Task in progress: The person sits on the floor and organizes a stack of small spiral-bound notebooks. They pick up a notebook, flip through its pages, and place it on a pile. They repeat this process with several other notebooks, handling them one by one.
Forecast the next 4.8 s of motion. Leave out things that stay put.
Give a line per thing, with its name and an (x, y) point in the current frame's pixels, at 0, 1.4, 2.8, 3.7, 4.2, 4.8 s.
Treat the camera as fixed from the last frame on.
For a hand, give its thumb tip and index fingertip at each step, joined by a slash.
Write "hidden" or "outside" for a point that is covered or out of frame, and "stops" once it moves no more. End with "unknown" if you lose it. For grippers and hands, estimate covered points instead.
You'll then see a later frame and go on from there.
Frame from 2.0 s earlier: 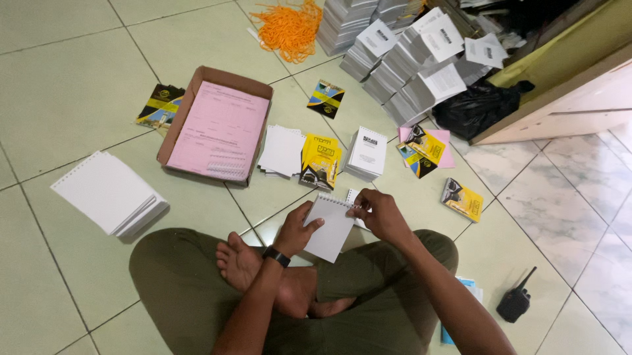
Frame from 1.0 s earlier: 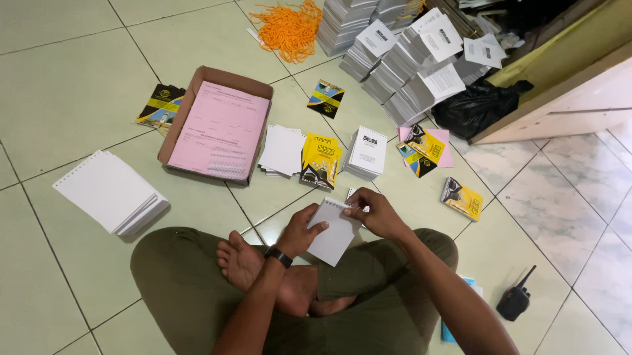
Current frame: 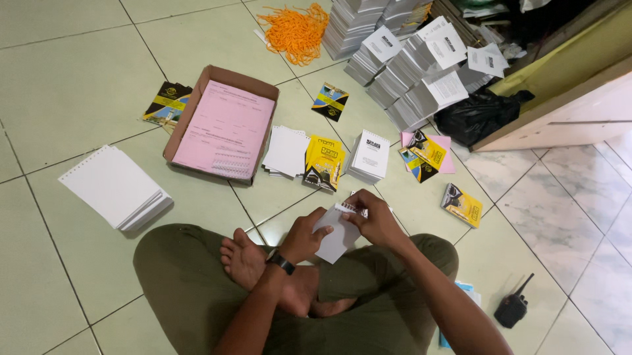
white spiral notebook: (337, 234) (330, 244) (323, 243) (314, 193) (300, 193) (126, 171)
left hand: (331, 226)/(329, 223) (320, 245)/(328, 248) (315, 251)/(318, 250) (297, 198)/(292, 188) (286, 202)/(282, 192) (117, 186)/(82, 177)
right hand: (344, 215)/(347, 204) (371, 260)/(367, 243) (355, 260)/(354, 252) (331, 192)/(331, 183) (308, 202)/(309, 199) (150, 181)/(157, 155)

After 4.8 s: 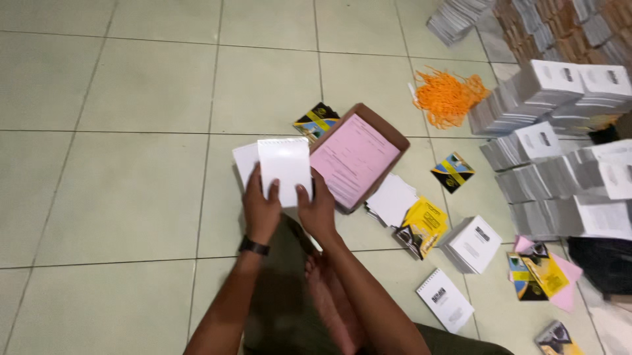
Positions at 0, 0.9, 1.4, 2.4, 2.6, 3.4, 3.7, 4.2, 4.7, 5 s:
white spiral notebook: (285, 171) (259, 170) stops
white notepad with printed title page: (444, 300) (444, 300) (440, 301) (418, 260) (419, 261) (406, 266) (379, 244) (385, 250) (396, 260) (390, 259)
yellow and black notebook cover: (421, 228) (421, 228) (421, 228) (421, 228) (421, 228) (421, 228) (421, 228) (425, 225) (422, 237) (383, 243)
left hand: (275, 179)/(257, 162) (367, 245)/(366, 225) (393, 280)/(391, 266) (402, 259)/(401, 247) (401, 256)/(400, 247) (396, 259)/(393, 251) (372, 238)/(353, 226) (376, 241)/(361, 230) (387, 250)/(381, 242) (384, 242)/(376, 235)
right hand: (296, 185)/(309, 167) (427, 258)/(430, 247) (435, 307)/(447, 290) (409, 272)/(417, 259) (410, 270)/(415, 261) (400, 278)/(406, 262) (411, 256)/(430, 236) (423, 250)/(421, 249) (433, 252)/(427, 253) (391, 272)/(391, 267)

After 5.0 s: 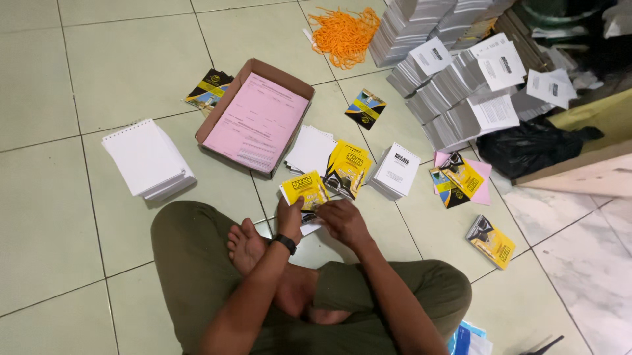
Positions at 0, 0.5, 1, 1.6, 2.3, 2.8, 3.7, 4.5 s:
white notepad with printed title page: (307, 207) (318, 222) (317, 220) (314, 207) (333, 201) (332, 206) (333, 203) (326, 210)
yellow and black notebook cover: (305, 195) (316, 218) (316, 216) hidden hidden hidden hidden hidden
blank white cover sheet: (311, 150) (311, 150) (312, 155) (315, 203) hidden hidden hidden hidden
left hand: (304, 193)/(298, 190) (315, 210)/(303, 206) (314, 207)/(302, 204) (311, 197)/(304, 189) (322, 209)/(319, 195) (322, 208)/(320, 194) (322, 204)/(317, 204) (324, 205)/(314, 195)
right hand: (315, 220)/(315, 215) (303, 174)/(306, 155) (313, 168)/(317, 172) (328, 225)/(330, 205) (340, 218)/(344, 211) (344, 215)/(342, 213) (342, 216)/(343, 216) (328, 177)/(336, 161)

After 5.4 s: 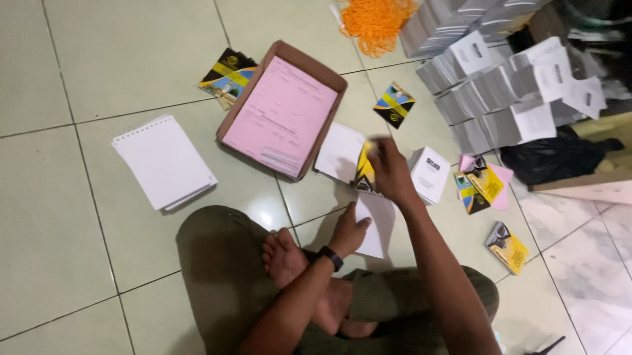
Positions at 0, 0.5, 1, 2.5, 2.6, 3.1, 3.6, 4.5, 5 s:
white notepad with printed title page: (373, 224) (374, 242) (380, 247) stops
wire binding coil: (371, 149) (389, 214) (400, 226) stops
left hand: (370, 220)/(357, 205) (380, 238)/(367, 216) (379, 242)/(375, 232) (376, 246)/(374, 226) (376, 244)/(371, 223) (375, 245)/(373, 225) (378, 247)/(377, 235) (375, 246)/(374, 233) (377, 245)/(374, 231)
right hand: (371, 154)/(373, 139) (392, 220)/(393, 211) (394, 227)/(399, 219) (393, 228)/(395, 225) (391, 226)/(396, 220) (395, 232)/(391, 228) (396, 232)/(394, 226) (395, 231)/(397, 223) (396, 232)/(398, 230)

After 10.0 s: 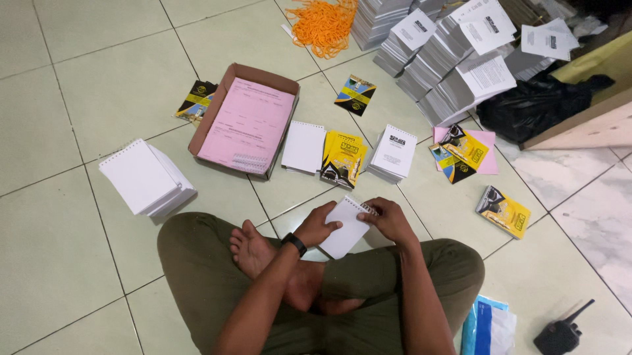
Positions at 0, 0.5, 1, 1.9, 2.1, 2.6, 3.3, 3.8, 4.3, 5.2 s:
white notepad with printed title page: (345, 227) (346, 230) (347, 224) (346, 216) (344, 209) (345, 199) (338, 200) (289, 156) (138, 170) (138, 170)
wire binding coil: (359, 205) (360, 207) (360, 203) (355, 194) (350, 194) (345, 216) hidden hidden hidden hidden
left hand: (343, 223)/(341, 216) (344, 225)/(339, 207) (341, 221)/(341, 209) (342, 213)/(339, 204) (338, 211)/(337, 202) (328, 211)/(342, 200) (332, 204)/(325, 197) (292, 184)/(305, 186) (311, 181)/(318, 187) (329, 195)/(329, 192)
right hand: (359, 216)/(362, 209) (354, 212)/(360, 205) (359, 210)/(362, 203) (364, 204)/(365, 190) (350, 216)/(352, 210) (354, 200)/(351, 189) (354, 205)/(355, 196) (305, 164)/(303, 156) (172, 175)/(169, 165) (414, 156)/(414, 171)

